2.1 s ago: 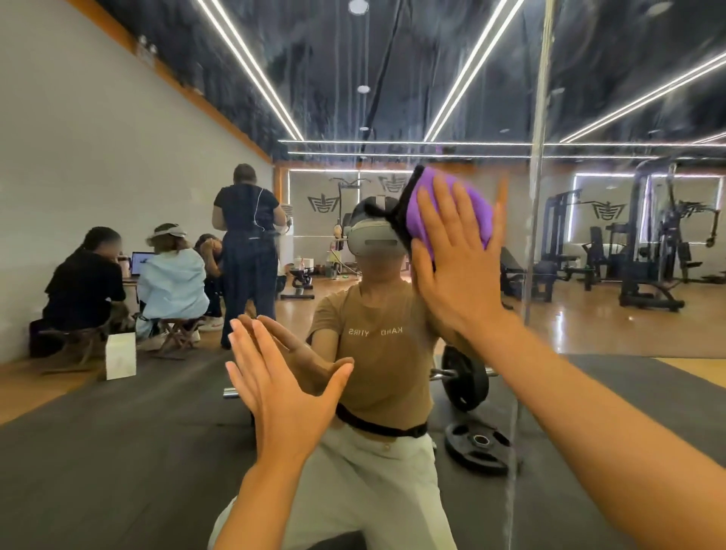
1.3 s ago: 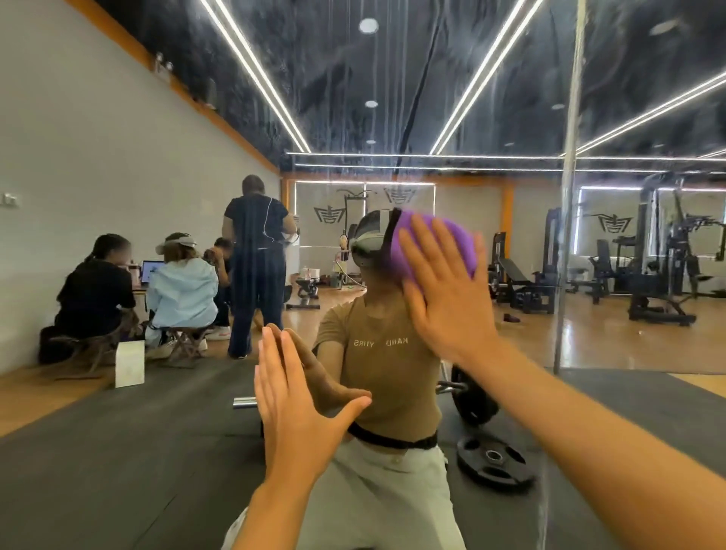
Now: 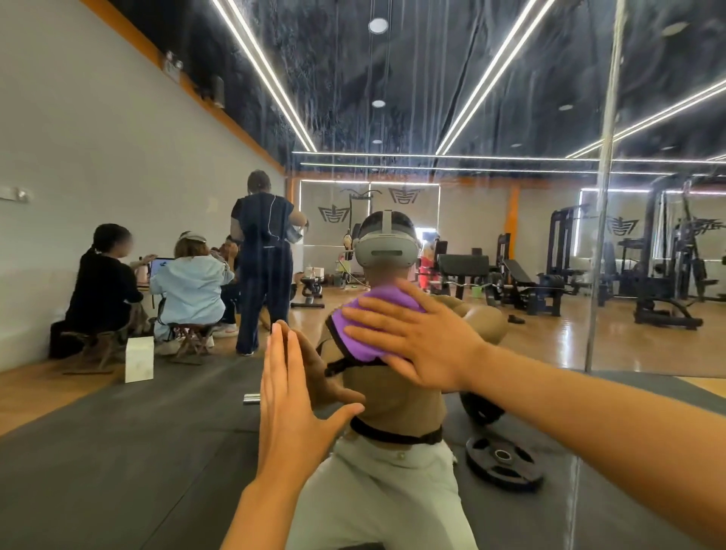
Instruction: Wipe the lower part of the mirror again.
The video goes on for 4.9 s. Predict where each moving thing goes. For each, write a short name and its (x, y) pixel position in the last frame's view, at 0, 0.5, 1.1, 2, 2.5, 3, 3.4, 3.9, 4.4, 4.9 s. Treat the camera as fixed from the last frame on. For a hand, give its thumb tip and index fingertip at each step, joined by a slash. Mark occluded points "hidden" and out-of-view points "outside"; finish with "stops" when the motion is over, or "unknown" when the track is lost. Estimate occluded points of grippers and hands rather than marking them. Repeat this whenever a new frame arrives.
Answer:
purple cleaning cloth with black trim: (374, 324) (335, 272) (283, 201) (245, 166) (243, 261) (265, 137) (289, 216) (294, 209) (342, 59) (371, 185)
left hand: (367, 401)/(285, 322) (335, 395)/(242, 322) (288, 377)/(199, 308) (237, 359)/(137, 299) (244, 346)/(148, 271) (261, 238)/(162, 144) (260, 247)/(189, 152) (250, 178)/(206, 71) (266, 109)/(205, 65) (318, 116)/(240, 94)
right hand: (379, 349)/(348, 318) (321, 300)/(308, 258) (274, 230)/(259, 193) (230, 192)/(222, 153) (240, 287)/(218, 253) (252, 165)/(241, 124) (289, 241)/(264, 204) (283, 249)/(263, 182) (325, 94)/(318, 37) (377, 218)/(341, 163)

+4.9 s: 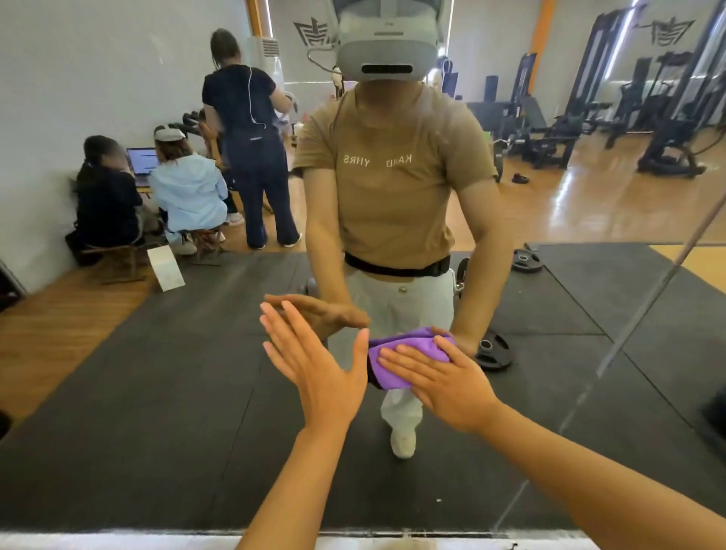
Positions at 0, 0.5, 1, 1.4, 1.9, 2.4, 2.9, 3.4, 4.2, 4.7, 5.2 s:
purple cleaning cloth with black trim: (410, 357) (484, 299) (629, 218) (575, 349) outside (657, 187) (535, 239) (627, 62) (510, 139) outside (464, 164)
left hand: (363, 326)/(282, 301) (384, 304)/(304, 298) (429, 326)/(342, 307) (450, 322)/(348, 303) (449, 323)/(349, 300) (454, 300)/(342, 266) (439, 266)/(323, 229) (441, 267)/(320, 229) (432, 285)/(322, 232) (412, 295)/(321, 236) (369, 281)/(289, 221)
right hand: (414, 379)/(385, 352) (468, 327)/(462, 292) (588, 246)/(623, 195) (554, 369)/(556, 332) (680, 145)/outside (607, 220)/(641, 150) (508, 270)/(508, 223) (575, 111)/(618, 20) (472, 180)/(487, 103) (617, 6)/outside (452, 202)/(433, 138)

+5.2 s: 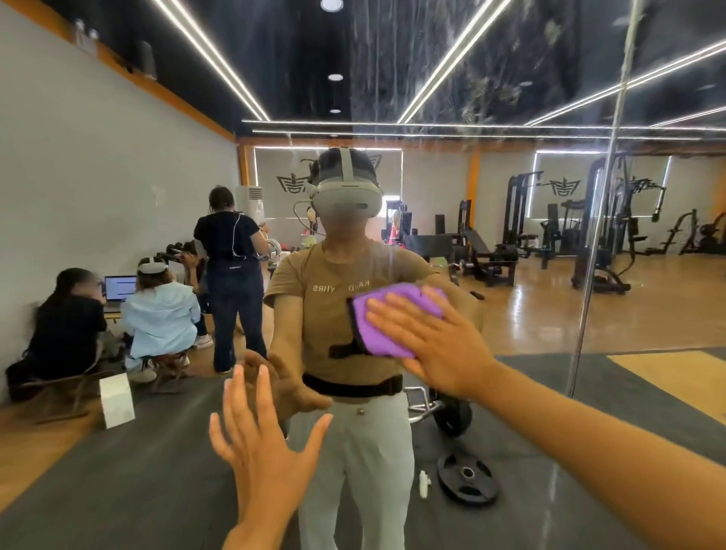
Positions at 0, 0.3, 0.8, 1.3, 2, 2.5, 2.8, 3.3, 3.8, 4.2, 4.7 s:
purple cleaning cloth with black trim: (396, 320) (452, 205) (352, 354) (343, 331) (334, 306) (338, 162) (285, 318) (316, 131) (345, 266) (374, 301) (407, 62)
left hand: (328, 417)/(263, 366) (292, 372)/(227, 328) (272, 378)/(226, 330) (269, 377)/(225, 331) (259, 381)/(224, 333) (259, 381)/(220, 335) (264, 389)/(217, 338) (259, 392)/(214, 335) (265, 379)/(220, 328) (303, 330)/(259, 286) (348, 276)/(307, 231)
right hand: (392, 346)/(372, 304) (421, 225)/(451, 177) (357, 373)/(325, 345) (329, 362)/(316, 316) (315, 332)/(317, 283) (315, 189)/(323, 138) (281, 349)/(256, 311) (295, 165)/(292, 107) (343, 293)/(319, 250) (365, 331)/(346, 286) (382, 95)/(381, 37)

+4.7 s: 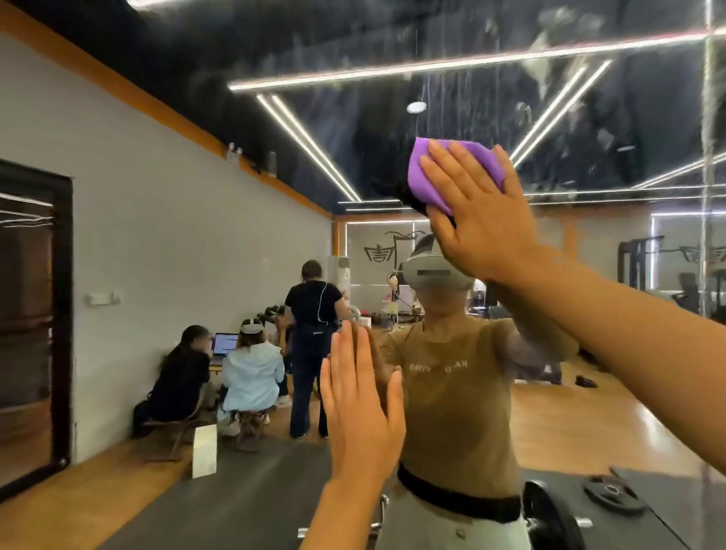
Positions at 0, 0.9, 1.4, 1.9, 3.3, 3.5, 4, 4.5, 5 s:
purple cleaning cloth with black trim: (454, 176) (427, 207) (419, 276) (507, 151) (609, 123) (531, 240) (656, 105) (625, 239) (598, 164)
left hand: (395, 369)/(359, 323) (397, 344)/(350, 308) (386, 333)/(347, 298) (418, 330)/(379, 290) (509, 316)/(457, 277) (504, 312)/(451, 279) (524, 311)/(460, 280) (550, 305)/(470, 279) (543, 299)/(486, 268)
right hand: (430, 204)/(430, 158) (403, 240)/(397, 190) (411, 306)/(388, 276) (476, 173)/(472, 128) (580, 150)/(567, 119) (525, 272)/(499, 243) (633, 133)/(607, 103) (622, 280)/(587, 244) (587, 193)/(547, 176)

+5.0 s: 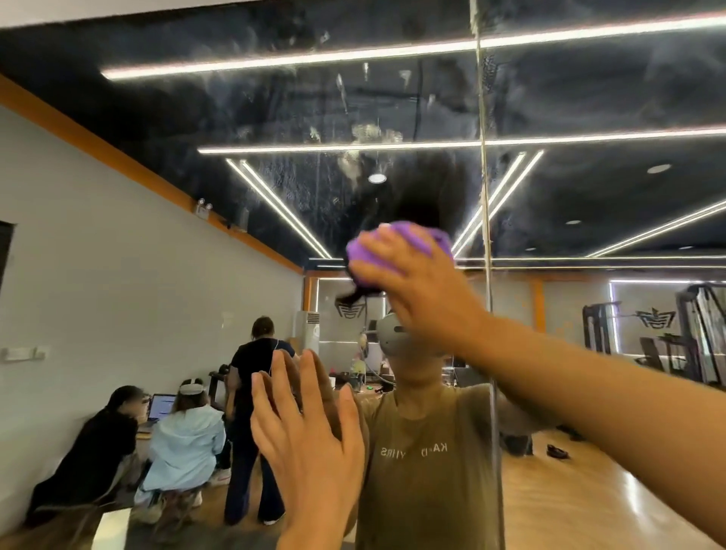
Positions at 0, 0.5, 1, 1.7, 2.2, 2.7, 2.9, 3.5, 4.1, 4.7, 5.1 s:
purple cleaning cloth with black trim: (398, 255) (445, 141) (369, 298) (412, 278) (390, 191) (334, 284) (330, 260) (283, 284) (280, 188) (269, 140) (217, 259)
left hand: (344, 387)/(305, 350) (341, 372)/(299, 327) (322, 325)/(289, 283) (327, 323)/(289, 283) (323, 332)/(296, 285) (272, 339)/(219, 284) (258, 339)/(222, 288) (241, 334)/(225, 290) (183, 334)/(169, 290) (168, 339)/(136, 296) (163, 336)/(143, 295)
right hand: (388, 281)/(358, 263) (433, 159)/(411, 132) (366, 339)/(332, 317) (409, 305)/(374, 277) (389, 217)/(357, 198) (332, 312)/(301, 293) (337, 279)/(300, 267) (275, 312)/(253, 298) (265, 205)/(245, 179) (257, 161)/(241, 137) (202, 288)/(190, 267)

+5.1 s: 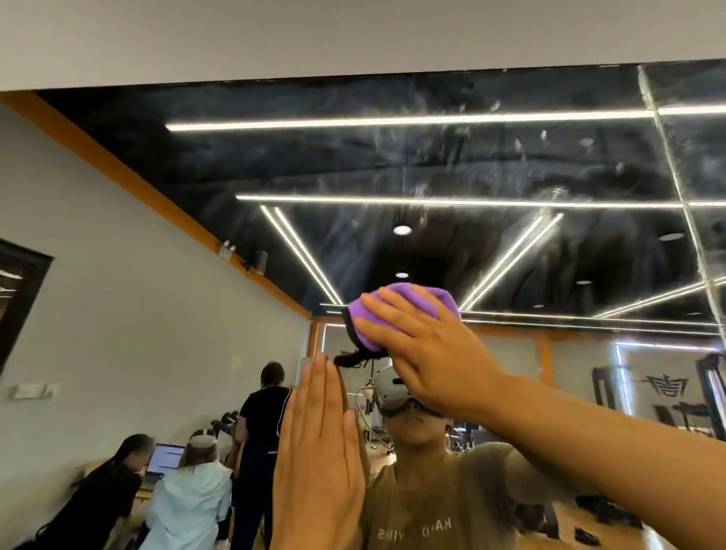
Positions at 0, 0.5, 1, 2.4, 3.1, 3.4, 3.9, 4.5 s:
purple cleaning cloth with black trim: (400, 316) (443, 185) (432, 206) (455, 257) (514, 246) (560, 227) (567, 246) (568, 250)
left hand: (349, 403)/(327, 353) (350, 405)/(325, 351) (366, 358)/(330, 303) (417, 325)/(374, 286) (489, 314)/(431, 277) (518, 331)/(453, 285) (544, 338)/(475, 291) (560, 317)/(496, 270)
right hand: (390, 349)/(362, 323) (425, 202)/(409, 181) (423, 221)/(394, 199) (439, 293)/(412, 269) (494, 267)/(472, 247) (545, 246)/(514, 225) (552, 269)/(534, 256) (559, 276)/(521, 256)

